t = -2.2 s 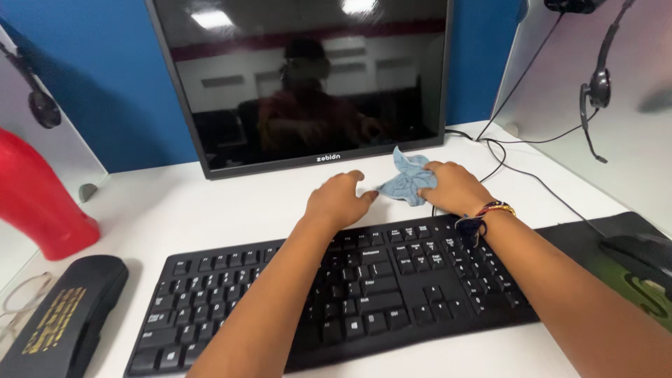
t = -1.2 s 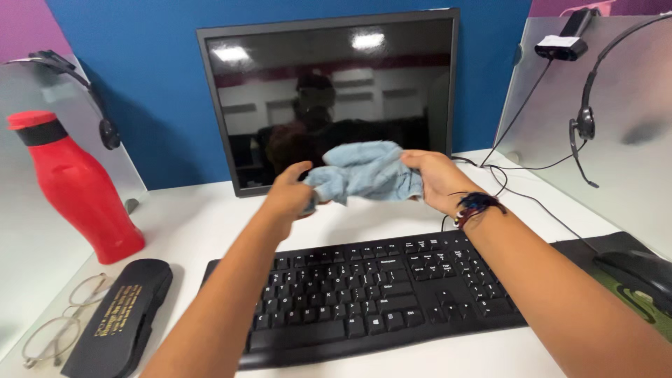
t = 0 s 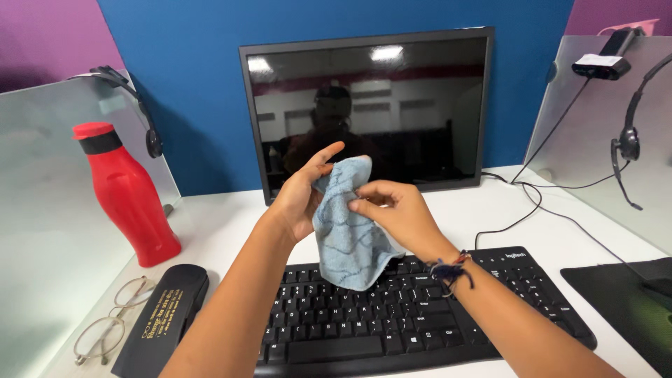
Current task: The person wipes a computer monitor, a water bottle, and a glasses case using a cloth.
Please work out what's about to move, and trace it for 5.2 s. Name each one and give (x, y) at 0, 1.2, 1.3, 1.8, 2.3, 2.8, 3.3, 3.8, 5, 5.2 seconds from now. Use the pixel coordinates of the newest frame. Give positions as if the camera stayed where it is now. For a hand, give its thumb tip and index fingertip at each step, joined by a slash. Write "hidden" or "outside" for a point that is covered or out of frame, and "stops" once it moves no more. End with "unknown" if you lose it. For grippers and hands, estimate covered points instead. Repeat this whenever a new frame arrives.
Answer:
light blue cloth: (351, 227) (396, 202) (409, 210) (390, 205) (349, 193) (350, 216) (349, 208) (347, 203) (350, 148) (362, 134)
left hand: (324, 167)/(341, 145) (370, 135)/(389, 116) (386, 136)/(405, 119) (358, 143)/(347, 140) (312, 156)/(317, 159) (303, 177)/(306, 187) (308, 226)/(313, 211) (306, 191)/(306, 200) (330, 173)/(330, 189) (313, 184)/(310, 201)
right hand: (353, 206)/(352, 198) (467, 201)/(473, 141) (423, 201)/(419, 146) (417, 158)/(419, 160) (410, 203)/(402, 200) (399, 168)/(392, 167) (397, 178)/(395, 174) (383, 166)/(379, 171) (364, 133)/(355, 127) (378, 118)/(369, 112)

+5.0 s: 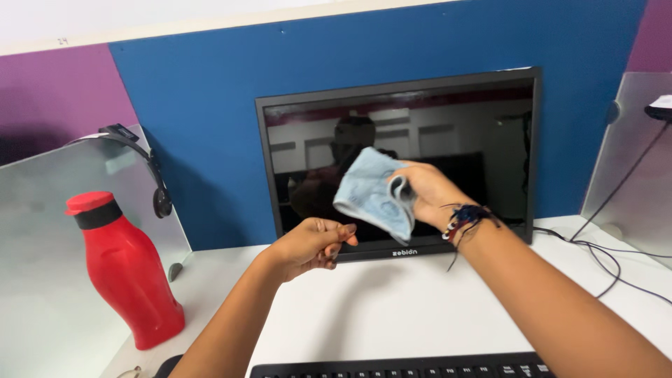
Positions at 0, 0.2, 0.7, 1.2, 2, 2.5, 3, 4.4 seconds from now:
light blue cloth: (374, 193) (388, 176) (353, 170) (379, 174) (361, 126) (417, 128) (346, 131) (442, 116)
left hand: (352, 225)/(352, 244) (332, 235)/(329, 254) (379, 215)/(383, 221) (297, 276)/(297, 277) (288, 188)/(272, 161) (299, 180)/(286, 137) (283, 178)/(280, 133) (295, 180)/(279, 137)
right hand: (390, 177)/(380, 169) (406, 159)/(395, 152) (372, 156)/(361, 143) (386, 153)/(373, 144) (343, 158)/(334, 136) (411, 145)/(396, 118) (346, 156)/(321, 126) (414, 131)/(425, 91)

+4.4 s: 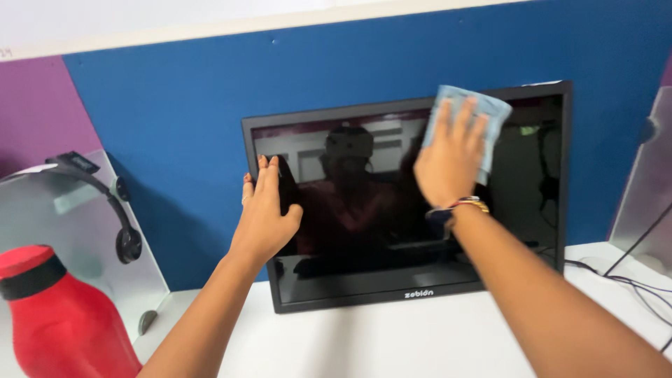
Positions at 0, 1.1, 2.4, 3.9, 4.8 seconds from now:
light blue cloth: (465, 130) (517, 131) (426, 117) (536, 118) (433, 110)
left hand: (293, 209)/(272, 157) (350, 199)/(339, 147) (310, 198)/(305, 153) (353, 242)/(343, 162) (354, 220)/(338, 148)
right hand: (432, 147)/(446, 101) (488, 152)/(506, 103) (420, 156)/(396, 117) (513, 153)/(509, 94) (419, 149)/(409, 92)

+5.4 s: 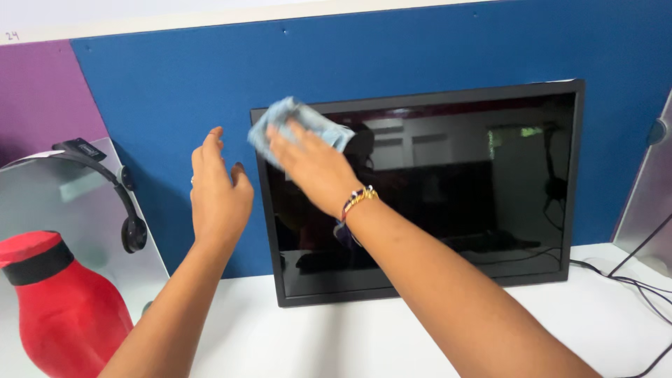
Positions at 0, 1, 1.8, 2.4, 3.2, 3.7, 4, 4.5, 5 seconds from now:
light blue cloth: (296, 134) (284, 207) (458, 103) (495, 109) (485, 123) (514, 115) (539, 173) (418, 138) (349, 124)
left hand: (236, 168)/(218, 128) (235, 181)/(237, 155) (375, 205)/(364, 139) (375, 218)/(363, 140) (372, 221)/(358, 142) (371, 221)/(357, 143) (371, 220)/(358, 142) (370, 223)/(364, 144) (282, 189)/(252, 136)
right hand: (295, 167)/(270, 146) (288, 237)/(257, 230) (472, 145)/(430, 106) (493, 146)/(467, 103) (485, 163)/(456, 119) (511, 159)/(497, 111) (510, 202)/(531, 156) (415, 180)/(393, 133) (350, 161)/(320, 117)

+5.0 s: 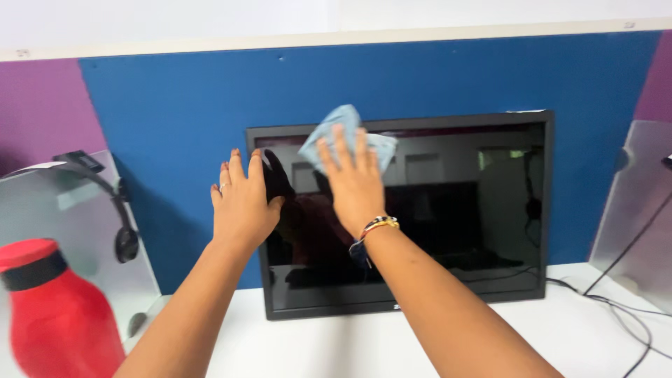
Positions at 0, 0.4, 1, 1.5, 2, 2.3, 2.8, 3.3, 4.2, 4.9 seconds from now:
light blue cloth: (346, 145) (287, 144) (286, 240) (296, 159) (307, 179) (300, 195) (314, 286) (293, 289) (344, 256) (394, 271)
left hand: (281, 202)/(255, 152) (244, 202)/(231, 161) (253, 211)/(248, 175) (255, 219)/(248, 172) (251, 219)/(240, 176) (254, 209)/(235, 170) (266, 228)/(257, 191) (272, 226)/(258, 188) (304, 215)/(304, 176) (339, 222)/(344, 174)
right hand: (347, 179)/(320, 137) (293, 176)/(257, 145) (291, 278)/(258, 268) (304, 198)/(272, 169) (332, 209)/(292, 188) (308, 229)/(277, 205) (332, 311)/(308, 314) (309, 314)/(285, 315) (371, 279)/(335, 272) (415, 289)/(378, 281)

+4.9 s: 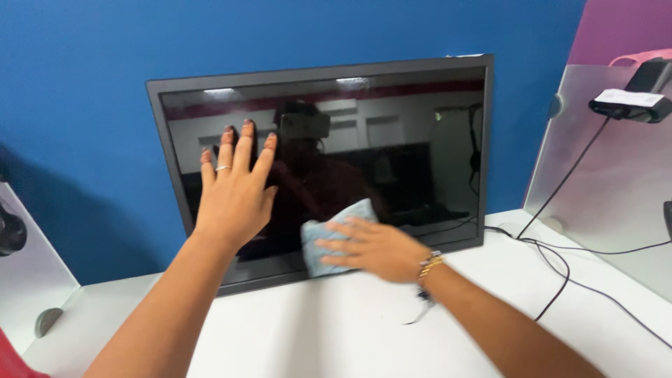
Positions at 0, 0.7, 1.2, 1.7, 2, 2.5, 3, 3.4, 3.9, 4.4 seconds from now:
light blue cloth: (338, 239) (363, 219) (405, 88) (470, 203) (477, 171) (465, 225) (413, 242) (454, 213) (358, 247) (318, 261)
left hand: (273, 192)/(272, 138) (295, 185)/(320, 121) (337, 205)/(355, 121) (335, 212)/(356, 127) (337, 209)/(357, 125) (319, 208)/(339, 134) (263, 219)/(284, 151) (247, 222)/(266, 156) (236, 220)/(256, 152) (209, 230)/(227, 160)
right hand: (361, 255)/(322, 251) (382, 247)/(345, 230) (406, 134)/(385, 86) (450, 228)/(472, 186) (467, 205)/(477, 151) (443, 255)/(465, 213) (399, 258)/(405, 240) (452, 219)/(468, 195) (364, 262)/(348, 249) (333, 270)/(317, 273)

